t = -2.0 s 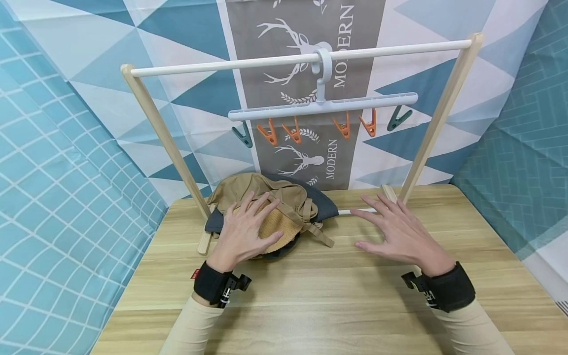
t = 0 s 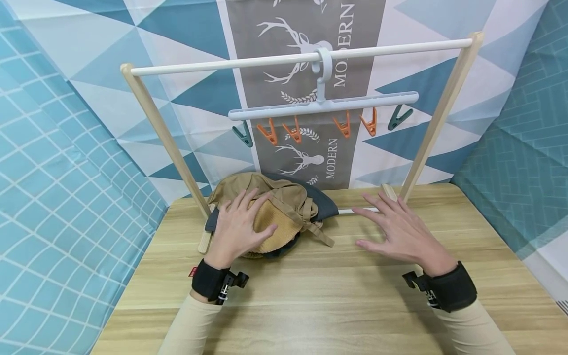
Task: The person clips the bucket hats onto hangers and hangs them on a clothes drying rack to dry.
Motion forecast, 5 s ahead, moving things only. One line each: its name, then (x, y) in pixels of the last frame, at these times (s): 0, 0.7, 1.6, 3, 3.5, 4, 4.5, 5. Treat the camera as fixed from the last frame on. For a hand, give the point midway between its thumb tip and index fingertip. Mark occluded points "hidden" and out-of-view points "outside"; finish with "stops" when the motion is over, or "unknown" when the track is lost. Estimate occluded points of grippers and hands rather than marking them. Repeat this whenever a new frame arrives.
tan bucket hat with woven straw crown: (271, 209) (271, 209) (270, 209) (270, 207) (270, 203) (274, 201) (285, 207) (296, 213)
left hand: (267, 211) (255, 206) (256, 208) (253, 204) (251, 198) (256, 198) (265, 203) (277, 210)

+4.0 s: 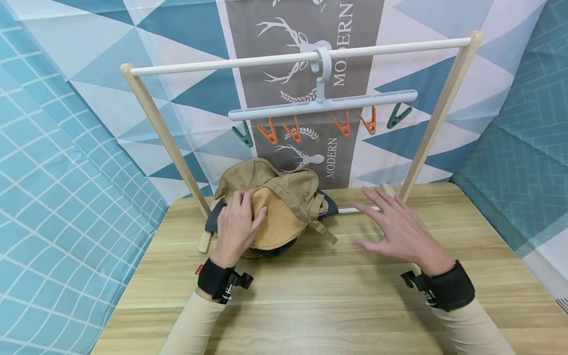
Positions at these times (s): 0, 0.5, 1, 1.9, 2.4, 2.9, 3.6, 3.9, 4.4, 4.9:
tan bucket hat with woven straw crown: (274, 200) (284, 206) (295, 212) (303, 218) (304, 216) (308, 220) (325, 202) (325, 205) (318, 216) (307, 230)
left hand: (256, 198) (264, 202) (277, 209) (286, 215) (287, 213) (294, 219) (284, 223) (289, 230) (288, 228) (287, 222)
right hand: (350, 223) (348, 218) (346, 224) (334, 231) (333, 240) (336, 230) (375, 207) (370, 208) (365, 212) (362, 224)

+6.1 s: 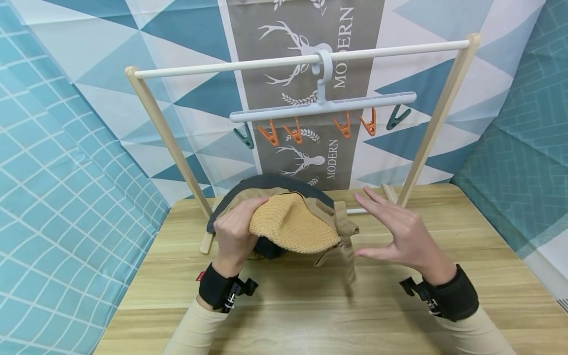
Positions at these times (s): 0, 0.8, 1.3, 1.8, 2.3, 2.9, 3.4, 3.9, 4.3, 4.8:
tan bucket hat with woven straw crown: (293, 220) (308, 230) (318, 219) (324, 219) (319, 222) (310, 213) (300, 204) stops
left hand: (263, 203) (285, 219) (272, 214) (274, 215) (280, 220) (265, 209) (249, 203) stops
right hand: (352, 228) (348, 227) (369, 219) (362, 220) (365, 219) (356, 221) (368, 211) (404, 183) (418, 167) (426, 154)

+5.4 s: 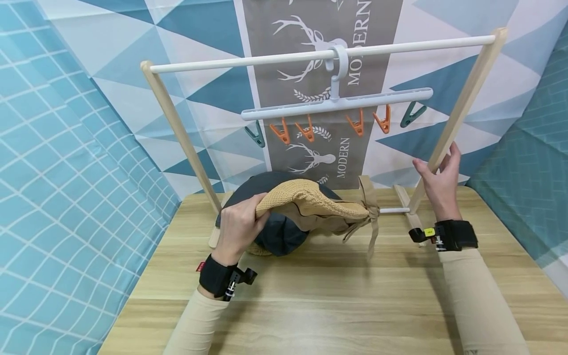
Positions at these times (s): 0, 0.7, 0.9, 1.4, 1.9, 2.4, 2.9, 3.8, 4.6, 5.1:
right hand: (433, 147) (415, 146) (413, 150) (417, 157) (425, 152) (425, 151) (426, 153) (429, 161) (435, 168) (438, 172)

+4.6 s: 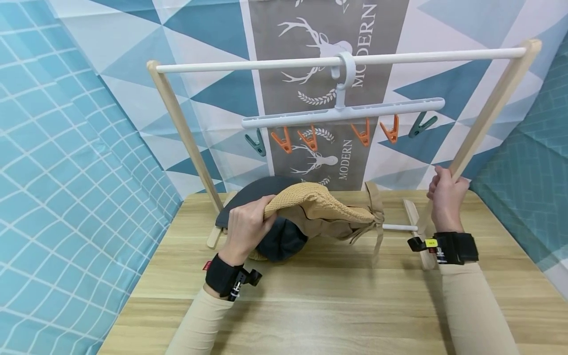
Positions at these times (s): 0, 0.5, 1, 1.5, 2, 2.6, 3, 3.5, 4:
right hand: (437, 170) (440, 174) (441, 175) (453, 163) (485, 153) (457, 159) (441, 149) (449, 105) (439, 99)

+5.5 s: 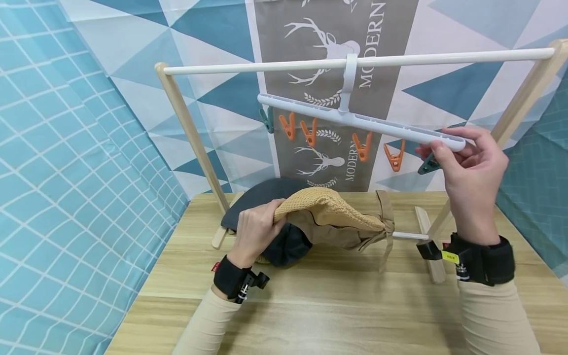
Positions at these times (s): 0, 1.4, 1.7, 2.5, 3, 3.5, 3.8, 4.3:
tan bucket hat with woven straw crown: (329, 217) (331, 218) (330, 217) (331, 216) (330, 216) (330, 208) (333, 208) (341, 210)
light blue hanger with orange and teal clips: (346, 117) (341, 128) (338, 129) (348, 125) (347, 124) (345, 120) stops
right hand: (437, 135) (376, 185) (373, 186) (413, 176) (408, 180) (379, 200) (370, 209) (379, 203)

